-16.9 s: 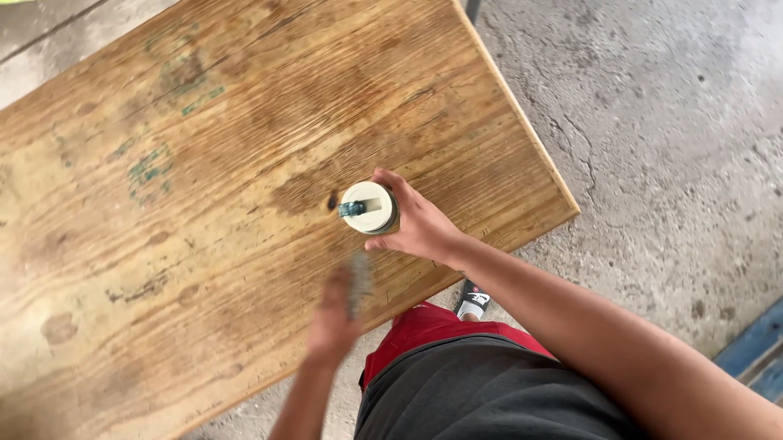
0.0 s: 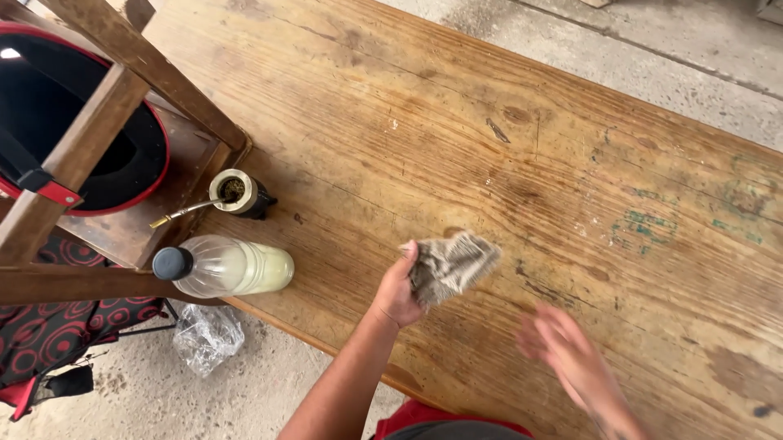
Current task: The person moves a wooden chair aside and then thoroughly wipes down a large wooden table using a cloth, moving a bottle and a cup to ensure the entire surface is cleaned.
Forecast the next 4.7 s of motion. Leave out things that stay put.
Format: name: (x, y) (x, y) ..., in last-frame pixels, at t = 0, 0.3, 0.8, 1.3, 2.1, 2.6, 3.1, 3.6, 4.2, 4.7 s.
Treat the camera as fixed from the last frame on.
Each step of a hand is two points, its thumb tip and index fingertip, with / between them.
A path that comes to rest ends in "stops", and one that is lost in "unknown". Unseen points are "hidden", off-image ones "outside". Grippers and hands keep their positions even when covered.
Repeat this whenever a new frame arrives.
grey-beige cleaning cloth: (453, 265) (440, 309) (426, 424) outside (414, 319) (345, 258) (208, 437) (101, 432) outside outside
black mate cup with metal straw: (241, 194) (241, 194) (241, 194) (241, 194) (241, 194) (241, 194) (241, 194) (241, 194) (221, 172) outside
left hand: (413, 241)/(445, 249) (408, 275)/(445, 285) (392, 422)/(417, 392) outside (179, 403)/(166, 364) (200, 329)/(167, 289) outside/(169, 401) outside/(105, 419) outside outside
right hand: (529, 312)/(525, 287) (456, 340)/(457, 280) (458, 395)/(454, 394) outside/(390, 407) (424, 331)/(455, 326) (343, 293)/(340, 258) (231, 380)/(221, 377) (313, 216)/(325, 186) (210, 191)/(226, 143) outside

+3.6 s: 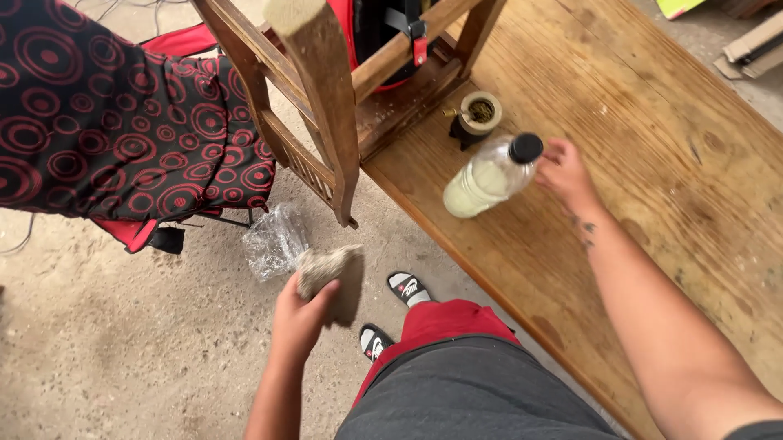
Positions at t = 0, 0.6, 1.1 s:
grey-beige cleaning cloth: (333, 281) (233, 334) outside
black mate cup with metal straw: (476, 119) (503, 92) (373, 131)
left hand: (339, 289)/(330, 272) (229, 340)/(224, 339) outside
right hand: (529, 165)/(545, 142) (491, 106)/(522, 68) (369, 170)/(363, 97)

